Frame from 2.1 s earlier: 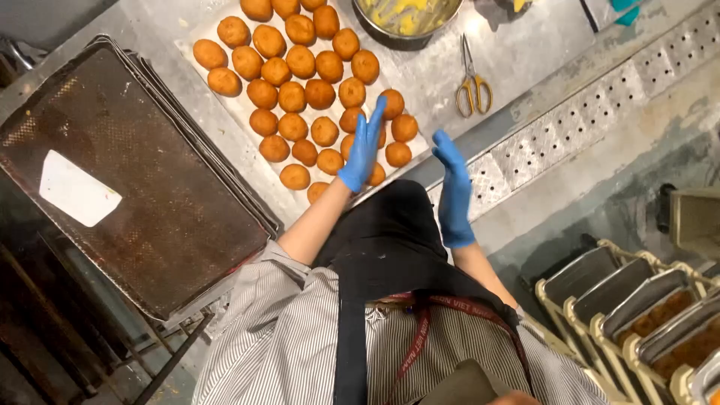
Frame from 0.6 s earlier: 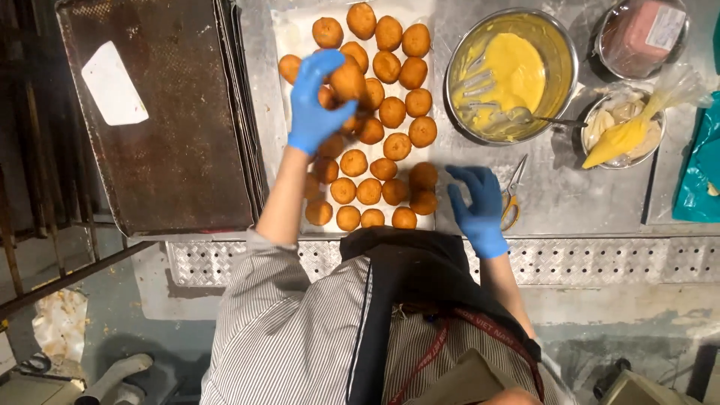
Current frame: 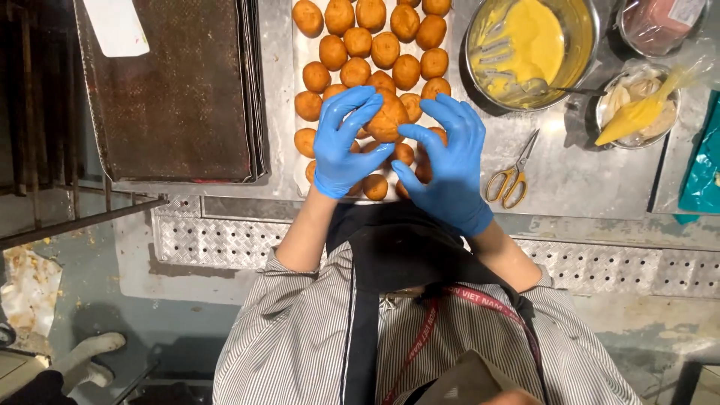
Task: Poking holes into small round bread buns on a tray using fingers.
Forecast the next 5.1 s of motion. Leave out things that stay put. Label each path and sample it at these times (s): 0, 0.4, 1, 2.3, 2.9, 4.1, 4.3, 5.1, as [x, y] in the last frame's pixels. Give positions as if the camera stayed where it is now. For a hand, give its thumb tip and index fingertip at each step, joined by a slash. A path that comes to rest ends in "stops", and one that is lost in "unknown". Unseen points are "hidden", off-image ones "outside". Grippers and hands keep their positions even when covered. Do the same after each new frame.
round golden bun: [386, 116] [401, 122] outside outside stops
round golden bun: outside outside outside [483, 84] [501, 93] [478, 109] [410, 4] outside
left hand: [396, 129]/[383, 103] [408, 149]/[397, 114] outside [498, 118]/[497, 53] [507, 110]/[509, 87] [477, 104]/[485, 103] [399, 16]/outside outside
right hand: [393, 155]/[403, 129] [384, 162]/[400, 131] [438, 108]/[451, 56] [495, 118]/[516, 80] [503, 128]/[533, 107] [455, 144]/[471, 112] [470, 137]/[495, 92] [507, 128]/[529, 89]

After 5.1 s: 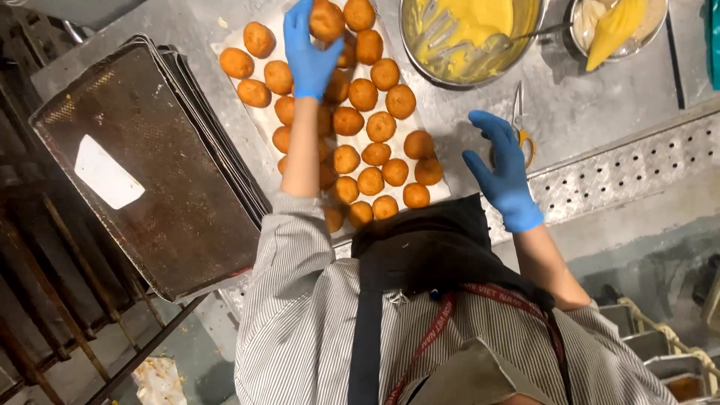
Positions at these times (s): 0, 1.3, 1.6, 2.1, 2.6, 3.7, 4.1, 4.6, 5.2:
round golden bun: [326, 20] [412, 215] [352, 133] [280, 46] stops
round golden bun: [331, 65] [331, 65] [331, 65] [331, 65] [406, 107] [430, 198] [318, 32] [301, 43] [301, 43]
round golden bun: [359, 13] [359, 13] [359, 13] [359, 13] [359, 13] [359, 13] [359, 13] [359, 49] [394, 249]
left hand: [341, 40]/[313, 3] [412, 190]/[406, 180] [354, 129]/[346, 109] [317, 40]/[306, 12] [416, 125]/[392, 84] [431, 204]/[436, 186] [324, 42]/[316, 22] [365, 52]/[350, 20] [410, 191]/[393, 184]
right hand: [467, 159]/[471, 121] [397, 220]/[416, 193] [479, 142]/[487, 91] [469, 175]/[461, 158] [451, 181]/[446, 152] [417, 215]/[418, 180] [476, 193]/[487, 165] [492, 202]/[496, 173] [407, 228]/[412, 205]

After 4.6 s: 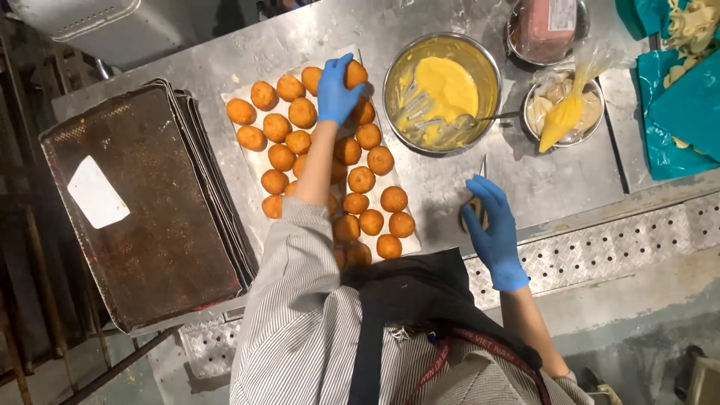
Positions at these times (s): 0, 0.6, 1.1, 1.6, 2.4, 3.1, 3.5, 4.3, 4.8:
round golden bun: [354, 74] [371, 192] [381, 202] [344, 78] [333, 77] stops
round golden bun: [251, 137] [251, 137] [251, 137] [251, 137] [257, 146] [331, 196] [348, 202] [234, 156] [234, 156]
round golden bun: [277, 127] [277, 127] [277, 127] [277, 127] [277, 127] [277, 127] [277, 127] [274, 132] [342, 167]
left hand: [361, 87]/[350, 60] [389, 190]/[373, 177] [391, 195]/[388, 178] [341, 81]/[339, 68] [274, 152]/[243, 136] [358, 194]/[344, 178] [369, 195]/[360, 181] [274, 140]/[269, 117] [355, 179]/[326, 150]
right hand: [466, 214]/[469, 185] [383, 214]/[388, 190] [376, 220]/[388, 199] [436, 217]/[434, 192] [391, 216]/[380, 192] [345, 223]/[348, 198] [360, 224]/[361, 201] [395, 208]/[384, 185] [370, 210]/[361, 178]

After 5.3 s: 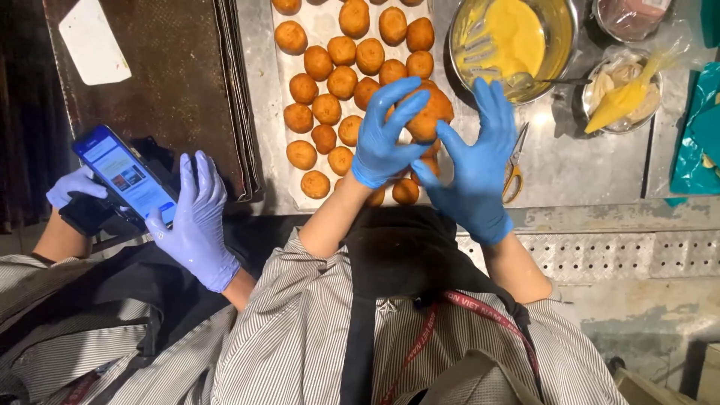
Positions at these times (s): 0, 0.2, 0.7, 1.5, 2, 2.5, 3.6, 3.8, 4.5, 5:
round golden bun: [428, 114] [429, 119] [333, 17] [314, 35] stops
round golden bun: [354, 18] [354, 18] [354, 18] [429, 78] [463, 93] [472, 100] [342, 31] stops
round golden bun: [393, 26] [393, 26] [393, 26] [393, 26] [393, 26] [393, 26] [393, 26] [386, 38] [400, 107] [425, 118]
left hand: [430, 132]/[427, 94] [438, 124]/[430, 98] [343, 39]/[327, 3] [435, 98]/[424, 48] [454, 124]/[453, 69] [458, 130]/[459, 103] [378, 44]/[377, 22] [388, 46]/[389, 26] [414, 131]/[387, 82] [431, 133]/[413, 87]
right hand: [413, 155]/[435, 125] [405, 159]/[430, 134] [438, 146]/[453, 102] [449, 149]/[461, 114] [462, 159]/[488, 99] [452, 152]/[487, 112] [482, 160]/[494, 119] [484, 160]/[498, 119] [415, 171]/[421, 128] [417, 167]/[425, 131]

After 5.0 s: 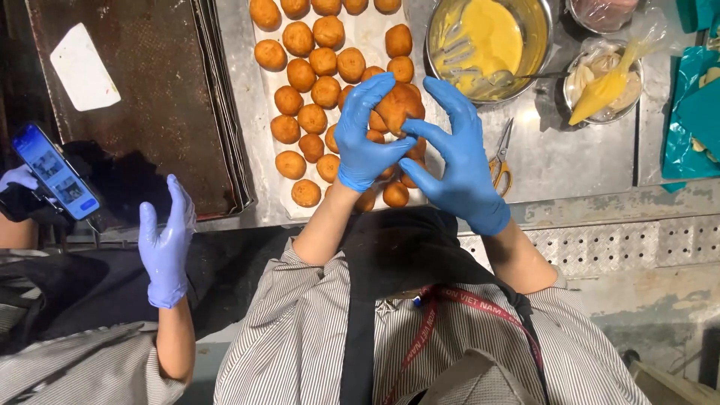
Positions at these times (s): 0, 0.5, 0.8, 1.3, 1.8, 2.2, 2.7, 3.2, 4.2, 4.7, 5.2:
round golden bun: [398, 108] [399, 115] [408, 120] [360, 38] stops
round golden bun: [398, 40] [398, 40] [398, 40] [398, 40] [393, 55] [376, 118] [398, 128] [382, 151] [390, 145] [404, 134] [407, 57]
left hand: [413, 129]/[391, 84] [407, 122]/[403, 99] [410, 134]/[416, 106] [361, 31]/[360, 20] [406, 77]/[392, 40] [403, 143]/[380, 105] [416, 155]/[400, 98] [412, 163]/[395, 119] [406, 170]/[394, 132] [411, 148]/[405, 125] [408, 73]/[405, 48]
right hand: [400, 161]/[404, 126] [392, 157]/[400, 126] [403, 157]/[403, 117] [456, 151]/[474, 108] [473, 156]/[479, 121] [403, 172]/[400, 128] [411, 162]/[419, 121] [403, 155]/[412, 120] [419, 141]/[411, 110] [396, 164]/[410, 141] [442, 153]/[456, 122]

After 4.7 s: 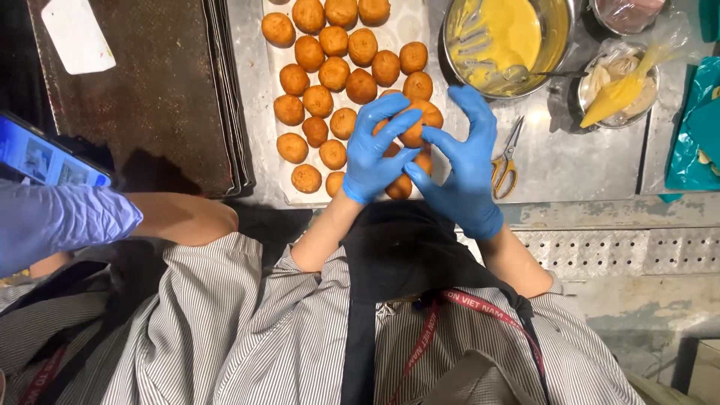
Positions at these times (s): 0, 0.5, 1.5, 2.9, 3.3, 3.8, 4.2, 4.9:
round golden bun: [420, 124] [422, 42] [410, 16] stops
round golden bun: [309, 53] [309, 53] [357, 72] [297, 48] [306, 47] [321, 46] stops
round golden bun: [333, 40] [333, 40] [333, 40] [333, 40] [333, 42] [412, 39] [473, 105] [550, 110]
left hand: [421, 139]/[418, 114] [420, 60]/[420, 33] [370, 89]/[341, 48] [302, 53]/[289, 32] [328, 57]/[322, 32] [406, 77]/[389, 32] [451, 140]/[428, 83] [448, 117]/[450, 94]
right hand: [404, 154]/[422, 131] [450, 147]/[468, 116] [439, 164]/[443, 130] [418, 144]/[428, 94] [445, 158]/[456, 112] [456, 157]/[468, 117] [446, 167]/[450, 134] [421, 156]/[445, 128]

